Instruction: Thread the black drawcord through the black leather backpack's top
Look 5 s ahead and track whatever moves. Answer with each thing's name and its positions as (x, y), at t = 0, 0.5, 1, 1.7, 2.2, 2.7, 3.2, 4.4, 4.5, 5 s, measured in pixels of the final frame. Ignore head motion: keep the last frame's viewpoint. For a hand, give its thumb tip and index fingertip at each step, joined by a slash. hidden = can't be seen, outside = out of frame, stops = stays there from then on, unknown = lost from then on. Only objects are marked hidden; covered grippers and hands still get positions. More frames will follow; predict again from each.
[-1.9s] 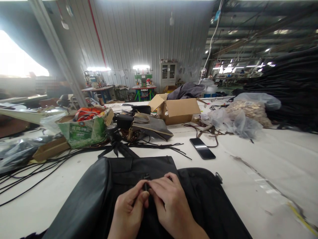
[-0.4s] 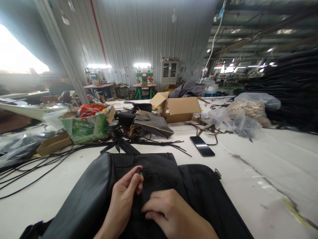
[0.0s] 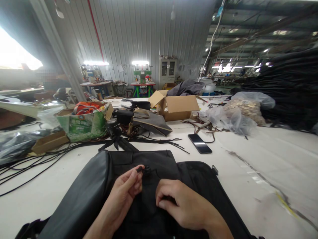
black cord lock toggle: (140, 170) (141, 170) (146, 177) (146, 177) stops
black drawcord: (159, 198) (145, 194) (151, 180) (151, 181) stops
left hand: (138, 170)/(144, 167) (139, 171)/(144, 168) (144, 177)/(149, 174) (146, 179)/(148, 175) (147, 180)/(149, 174) (146, 182)/(149, 175) (149, 182)/(151, 175) (147, 182)/(148, 175) (146, 182)/(147, 174) (144, 184)/(148, 175)
right hand: (157, 207)/(154, 207) (148, 201)/(142, 203) (156, 186)/(150, 181) (155, 185)/(150, 184) (154, 184)/(150, 185) (154, 184)/(151, 187) (154, 183)/(152, 186) (154, 183)/(149, 185) (153, 185)/(150, 184) (154, 185)/(149, 187)

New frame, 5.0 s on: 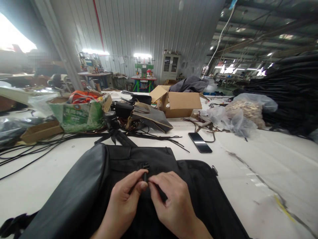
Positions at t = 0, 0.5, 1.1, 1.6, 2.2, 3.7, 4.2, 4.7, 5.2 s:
black cord lock toggle: (146, 177) (145, 178) (145, 179) (145, 180) (146, 177) (150, 193) (159, 195) (166, 193) (169, 201)
black drawcord: (149, 180) (148, 182) (148, 182) (147, 182) (148, 179) (130, 189) (139, 198) (133, 200) (128, 200)
left hand: (143, 181)/(146, 172) (143, 182)/(146, 174) (142, 182)/(147, 173) (142, 184)/(148, 175) (146, 183)/(147, 170) (113, 187)/(116, 191) (119, 189)/(123, 196) (100, 175)/(96, 194) (82, 188)/(80, 205)
right hand: (153, 183)/(148, 186) (151, 183)/(149, 188) (152, 183)/(147, 189) (153, 182)/(147, 187) (154, 178)/(149, 180) (146, 203)/(145, 188) (158, 202)/(152, 193) (166, 202)/(162, 187) (170, 209)/(163, 196)

